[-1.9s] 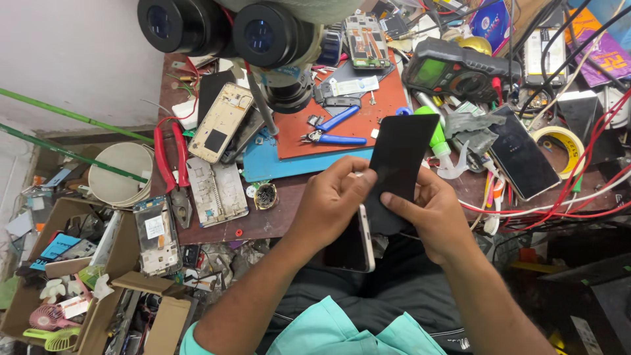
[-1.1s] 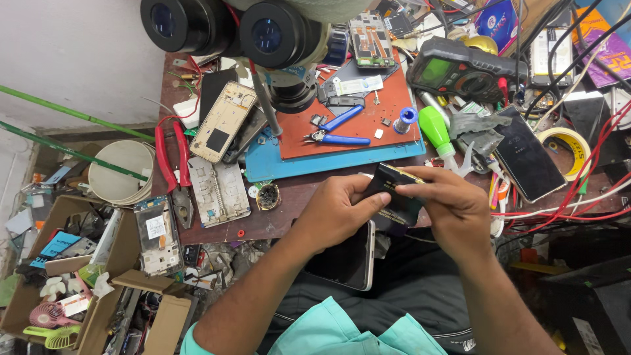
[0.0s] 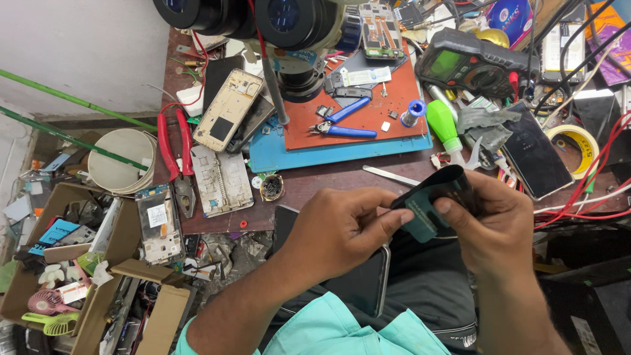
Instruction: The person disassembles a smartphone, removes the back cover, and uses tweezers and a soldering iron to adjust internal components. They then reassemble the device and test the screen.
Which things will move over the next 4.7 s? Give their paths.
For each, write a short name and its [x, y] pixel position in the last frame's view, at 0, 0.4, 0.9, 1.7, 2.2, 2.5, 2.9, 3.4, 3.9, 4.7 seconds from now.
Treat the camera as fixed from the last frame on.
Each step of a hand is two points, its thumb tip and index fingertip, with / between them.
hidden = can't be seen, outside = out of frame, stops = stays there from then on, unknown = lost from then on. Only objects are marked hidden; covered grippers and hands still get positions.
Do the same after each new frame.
silver-edged smartphone: [347, 274] [353, 276] [342, 266] [332, 268] [325, 245] [321, 237] [327, 244] [342, 237] [352, 250] [349, 242]
flexible black plastic sheet: [434, 200] [438, 200] [411, 205] [390, 206] [382, 224] [377, 235] [372, 221] [389, 206] [392, 216] [394, 203]
left hand: [407, 220]/[401, 212] [406, 219]/[401, 216] [381, 205]/[378, 212] [364, 207]/[348, 218] [378, 196]/[371, 189] [357, 193]/[355, 186] [351, 184]/[342, 185] [371, 173]/[362, 169] [387, 188]/[378, 186] [378, 179]/[369, 184]
right hand: [442, 202]/[447, 174] [443, 200]/[450, 176] [447, 181]/[427, 171] [411, 189]/[409, 183] [375, 199]/[381, 196] [366, 210]/[383, 195] outside outside [401, 197]/[397, 186] [406, 191]/[407, 179]

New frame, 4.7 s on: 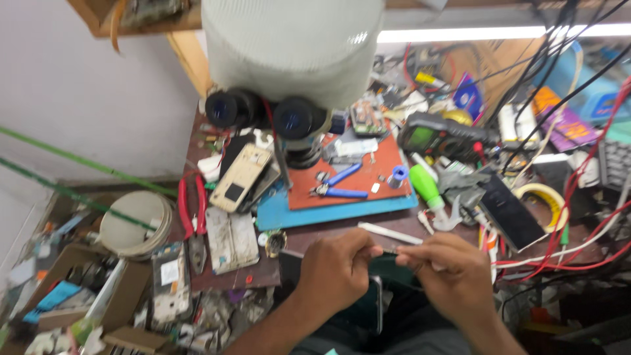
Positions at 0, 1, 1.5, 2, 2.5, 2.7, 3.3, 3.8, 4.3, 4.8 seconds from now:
silver-edged smartphone: [355, 304] [361, 311] [365, 302] [386, 330] [579, 354] [601, 351] [601, 350] [599, 348] [593, 352] [386, 287]
flexible black plastic sheet: [392, 266] [405, 298] [388, 230] [414, 251] outside outside outside outside outside [420, 224]
left hand: [377, 244]/[369, 249] [394, 249]/[393, 267] [389, 245]/[381, 235] [415, 265]/[411, 270] [629, 290]/[601, 288] outside/[626, 284] outside outside outside/[630, 294] [421, 240]/[413, 242]
right hand: [402, 256]/[402, 244] [402, 278]/[405, 268] [397, 245]/[393, 225] outside outside outside outside outside outside [428, 252]/[418, 240]

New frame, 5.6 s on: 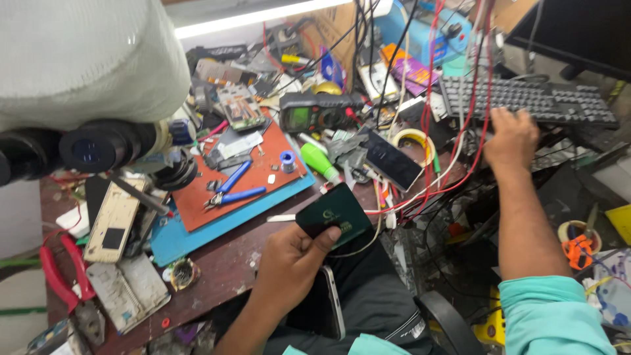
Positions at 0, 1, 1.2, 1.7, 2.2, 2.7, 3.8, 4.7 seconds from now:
silver-edged smartphone: [319, 304] [261, 265] [261, 269] [274, 253] [261, 250] [247, 248] [243, 256] [298, 293]
flexible black plastic sheet: [333, 217] [348, 207] [329, 230] [326, 215] [322, 211] [367, 213] [323, 263] [358, 309]
left hand: [336, 230]/[329, 246] [188, 215]/[231, 246] [170, 234]/[214, 239] [213, 225]/[253, 219] [221, 222]/[249, 199] [219, 253]/[204, 243] [242, 256]/[228, 250] [317, 282]/[298, 270]
right hand: [495, 121]/[503, 96] [329, 236]/[326, 217] [300, 246]/[302, 238] [301, 218]/[300, 222] [304, 206]/[308, 196] [327, 230]/[327, 210] [313, 256]/[304, 226] [347, 298]/[336, 270]

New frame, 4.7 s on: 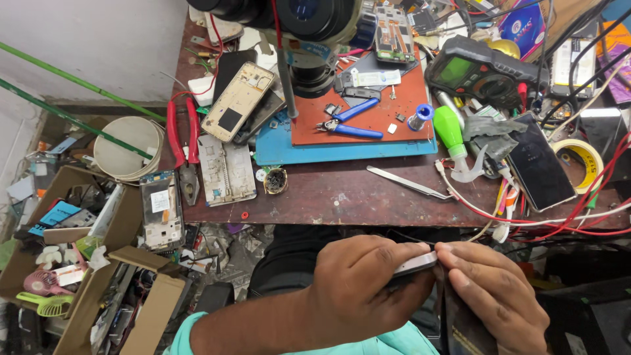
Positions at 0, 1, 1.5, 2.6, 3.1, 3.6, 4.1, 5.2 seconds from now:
silver-edged smartphone: [406, 271] [432, 291] [402, 300] [353, 344] outside [347, 346] [347, 320] [385, 328]
flexible black plastic sheet: [461, 320] [457, 339] [432, 331] [390, 338] [383, 338] [462, 259] hidden [457, 98]
left hand: [431, 270]/[423, 249] [433, 309]/[437, 288] [421, 292]/[432, 229] [390, 324]/[409, 260] [380, 339]/[396, 265] [356, 345]/[367, 322] [340, 308]/[335, 262] [390, 216]/[398, 232]
right hand: [449, 301]/[451, 267] [462, 336]/[470, 332] [436, 320]/[427, 280] [382, 326]/[384, 308] [379, 338]/[378, 320] [428, 265]/[439, 259] [398, 177]/[418, 175] [505, 308]/[444, 248]

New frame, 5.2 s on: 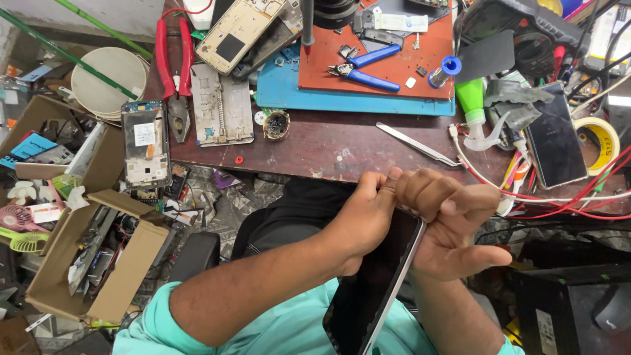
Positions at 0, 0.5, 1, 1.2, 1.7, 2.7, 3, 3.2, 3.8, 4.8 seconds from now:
silver-edged smartphone: [377, 281] [368, 282] [373, 277] [372, 269] [371, 155] [468, 169] [456, 149] [484, 154] [484, 163] [485, 170]
left hand: [395, 170]/[399, 190] [393, 176]/[402, 188] [401, 192]/[412, 199] [394, 171]/[404, 192] [316, 103]/[329, 121] [435, 266]/[407, 212] [396, 174]/[395, 164] [391, 187]/[394, 177] [426, 229]/[424, 197] [434, 256]/[417, 209]
right hand: [510, 267]/[452, 205] [494, 272]/[439, 213] [482, 285]/[440, 214] [481, 234]/[444, 191] [379, 174]/[393, 152] [490, 161]/[542, 137] [466, 131]/[519, 128] [464, 141]/[567, 106] [531, 190]/[509, 100] [487, 218]/[500, 110]

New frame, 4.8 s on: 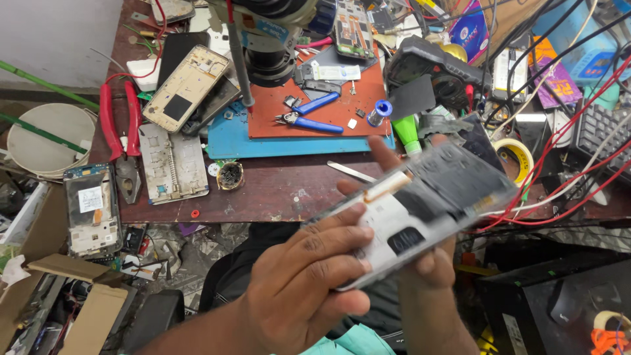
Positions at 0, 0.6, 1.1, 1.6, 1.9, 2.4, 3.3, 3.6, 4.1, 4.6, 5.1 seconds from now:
silver-edged smartphone: [412, 212] [377, 186] [380, 187] [376, 184] [372, 178] [385, 165] [378, 167] [365, 170] [343, 177] [321, 179] [331, 181]
left hand: [373, 303]/[357, 257] [372, 287]/[349, 237] [377, 296]/[354, 239] [379, 295]/[357, 238] [381, 295]/[355, 242] [382, 286]/[365, 250] [367, 257]/[339, 223] [344, 256]/[318, 154] [338, 250]/[311, 145] [342, 241]/[318, 167] [348, 233]/[325, 170]
right hand: [421, 254]/[422, 152] [385, 255]/[393, 166] [386, 254]/[398, 167] [382, 247]/[389, 167] [387, 239]/[387, 170] [399, 232]/[395, 177] [380, 226]/[391, 167] [373, 230]/[382, 172] [357, 236]/[360, 177] [352, 232]/[347, 172] [365, 226]/[360, 175]

